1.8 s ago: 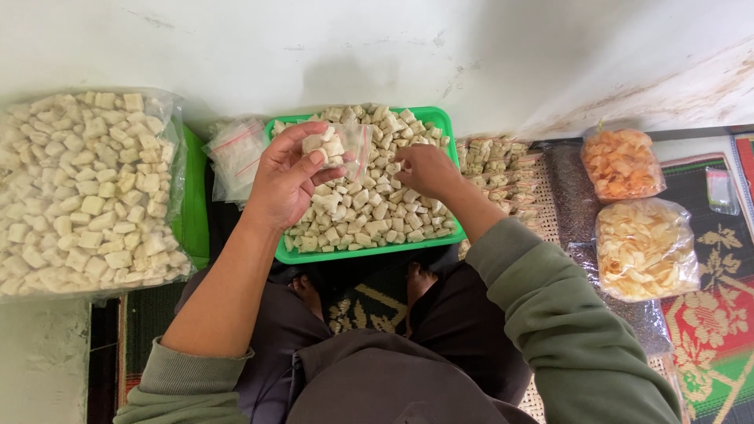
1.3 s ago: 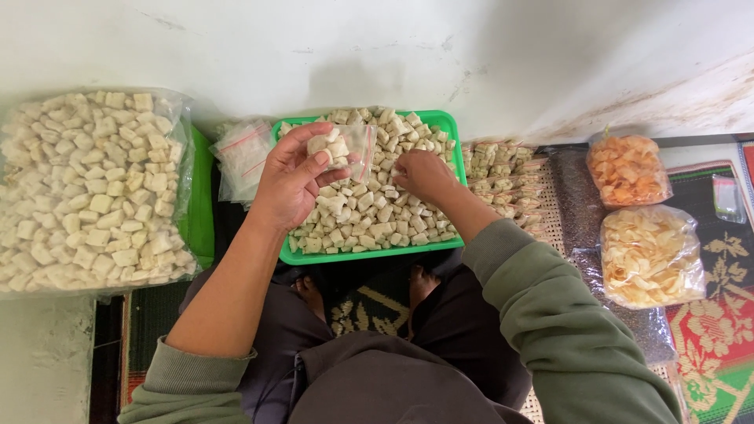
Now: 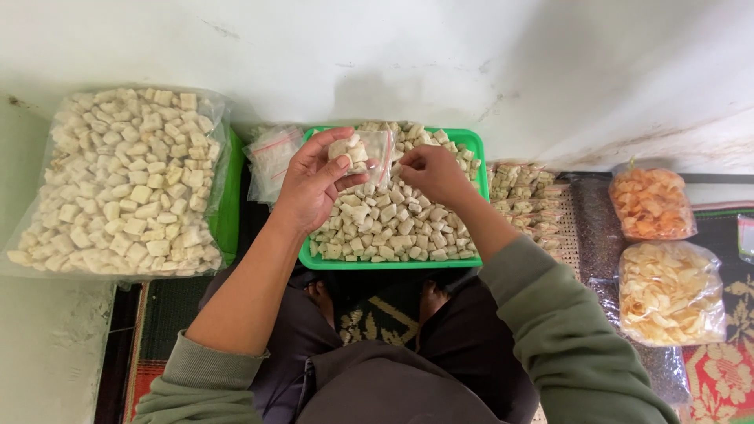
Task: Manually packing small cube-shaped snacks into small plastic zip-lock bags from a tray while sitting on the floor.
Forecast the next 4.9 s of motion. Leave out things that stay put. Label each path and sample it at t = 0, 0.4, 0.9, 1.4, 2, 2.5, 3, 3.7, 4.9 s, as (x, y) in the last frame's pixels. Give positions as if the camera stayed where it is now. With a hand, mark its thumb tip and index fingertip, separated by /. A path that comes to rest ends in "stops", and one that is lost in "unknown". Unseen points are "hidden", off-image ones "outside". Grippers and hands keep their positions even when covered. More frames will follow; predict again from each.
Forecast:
small clear zip-lock bag of snack cubes: (359, 157) (360, 153) (367, 171) (370, 180) (372, 172) (372, 176) (372, 178) (377, 173) (376, 190)
left hand: (347, 157)/(347, 129) (349, 158)/(348, 130) (355, 164)/(361, 143) (364, 175)/(373, 155) (368, 185)/(369, 148) (376, 193)/(379, 156) (371, 195)/(374, 161) (366, 188)/(367, 147) (367, 187)/(375, 163)
right hand: (403, 173)/(404, 167) (417, 163)/(411, 150) (405, 179)/(400, 177) (397, 187)/(392, 192) (390, 185)/(393, 176) (385, 187)/(389, 176) (382, 186)/(385, 180) (395, 181)/(401, 170) (389, 181)/(393, 190)

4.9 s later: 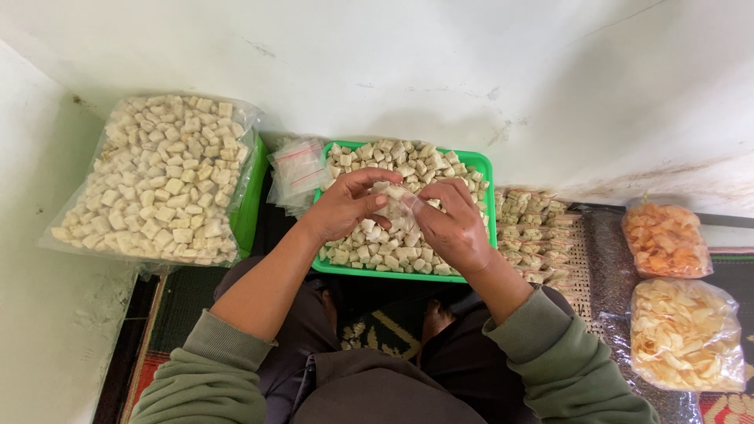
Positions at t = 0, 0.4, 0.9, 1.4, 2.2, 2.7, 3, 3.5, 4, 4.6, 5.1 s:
left hand: (386, 199)/(396, 178) (389, 203)/(397, 175) (385, 201)/(391, 172) (401, 208)/(400, 175) (397, 211)/(404, 180) (391, 199)/(400, 175) (390, 202)/(398, 170) (390, 200)/(399, 169) (391, 211)/(396, 178) (398, 224)/(405, 191) (393, 230)/(401, 202)

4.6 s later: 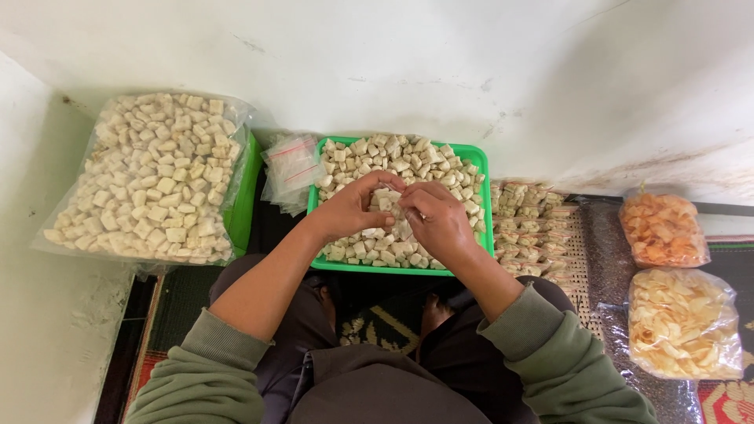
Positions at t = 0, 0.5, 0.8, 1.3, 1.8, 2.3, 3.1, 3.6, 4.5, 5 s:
small clear zip-lock bag of snack cubes: (389, 206) (389, 207) (392, 205) (389, 196) (372, 180) (367, 178) (376, 179) (382, 191) (386, 203) (384, 202)
left hand: (394, 220)/(401, 187) (390, 225)/(397, 198) (387, 218)/(393, 190) (381, 208)/(387, 174) (365, 188)/(369, 157) (359, 185)/(362, 154) (371, 188)/(371, 158) (387, 206)/(388, 173) (385, 218)/(393, 187) (386, 220)/(395, 184)
right hand: (406, 204)/(401, 205) (404, 202)/(401, 203) (418, 196)/(414, 193) (432, 180)/(431, 169) (438, 192)/(436, 191) (410, 200)/(417, 197) (418, 190)/(421, 177) (397, 193)/(398, 185) (390, 202)/(386, 193) (397, 193)/(395, 191)

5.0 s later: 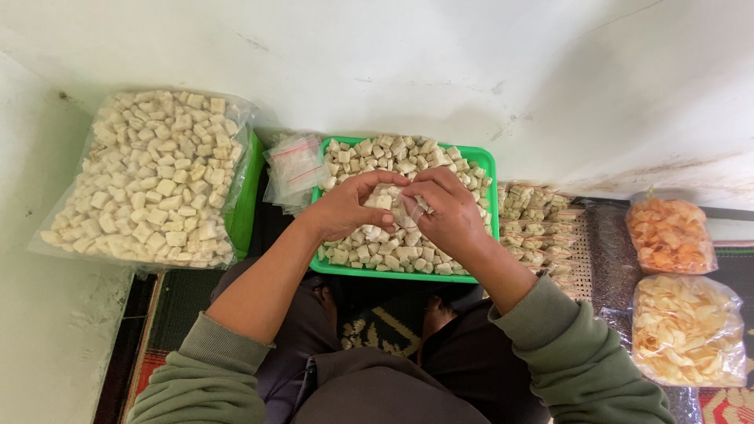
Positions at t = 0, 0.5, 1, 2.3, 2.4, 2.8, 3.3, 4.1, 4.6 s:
small clear zip-lock bag of snack cubes: (391, 204) (391, 197) (376, 175) (375, 171) (376, 170) (382, 173) (388, 194) (392, 204) (393, 214)
left hand: (393, 222)/(402, 185) (388, 204)/(396, 170) (374, 187)/(376, 151) (374, 183)/(372, 146) (375, 183)/(372, 146) (382, 188)/(379, 149) (389, 203)/(395, 174) (389, 219)/(400, 182) (390, 228)/(402, 195)
right hand: (405, 195)/(404, 193) (407, 194)/(408, 175) (437, 202)/(432, 199) (424, 210)/(421, 208) (427, 207)/(423, 201) (436, 187)/(437, 174) (415, 190)/(407, 196) (407, 202)/(409, 180) (401, 216)/(402, 211)

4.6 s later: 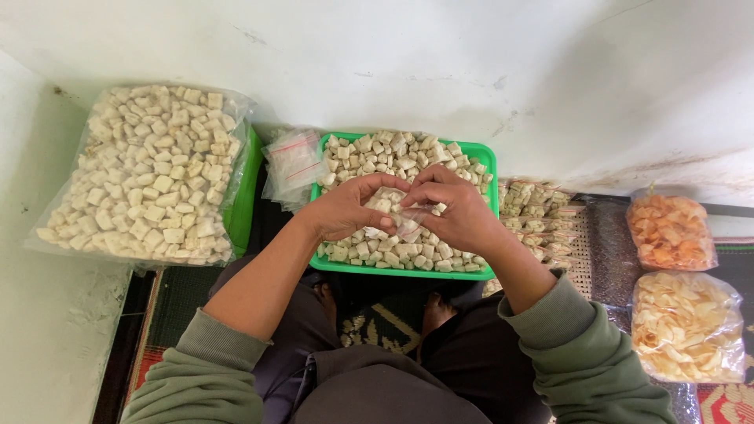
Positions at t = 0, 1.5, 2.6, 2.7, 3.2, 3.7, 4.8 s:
small clear zip-lock bag of snack cubes: (395, 210) (389, 173) (397, 192) (398, 193) (397, 195) (395, 191) (392, 190)
left hand: (392, 224)/(404, 191) (395, 196)/(384, 153) (399, 214)/(402, 169) (398, 214)/(404, 170) (397, 218)/(404, 176) (400, 215)/(397, 173) (399, 215)/(397, 172)
right hand: (404, 212)/(404, 207) (429, 178)/(430, 156) (423, 184)/(412, 195) (422, 185)/(410, 195) (420, 187)/(403, 202) (418, 194)/(409, 193) (412, 208)/(409, 210)

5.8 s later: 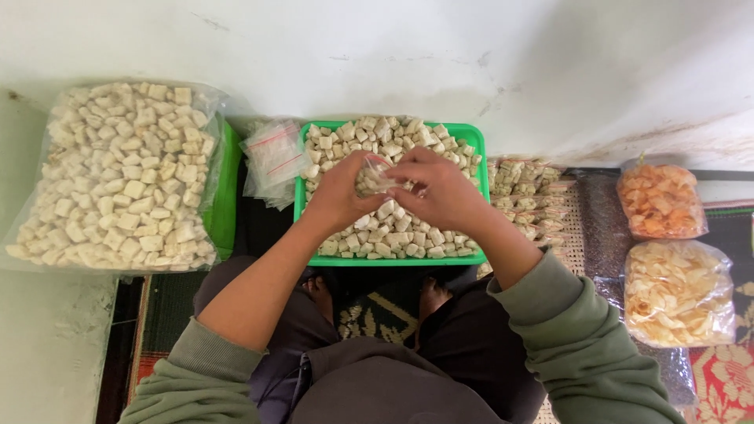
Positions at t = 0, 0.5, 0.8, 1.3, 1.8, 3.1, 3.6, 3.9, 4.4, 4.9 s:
small clear zip-lock bag of snack cubes: (376, 177) (365, 166) (365, 167) (365, 166) (361, 165) (375, 187) (373, 188) (372, 189) (373, 192) (375, 194)
left hand: (389, 197)/(379, 157) (382, 191)/(364, 153) (381, 191)/(364, 150) (381, 188)/(362, 148) (380, 186)/(358, 145) (381, 209)/(381, 166) (382, 209)/(379, 167) (383, 211)/(381, 170) (384, 217)/(384, 173) (384, 218)/(382, 175)
right hand: (396, 186)/(385, 176) (436, 169)/(431, 167) (416, 189)/(407, 184) (411, 188)/(408, 179) (386, 193)/(397, 192) (386, 186)/(380, 178) (382, 185)/(382, 181) (388, 195)/(382, 187) (387, 190)/(375, 188) (398, 179)/(375, 186)

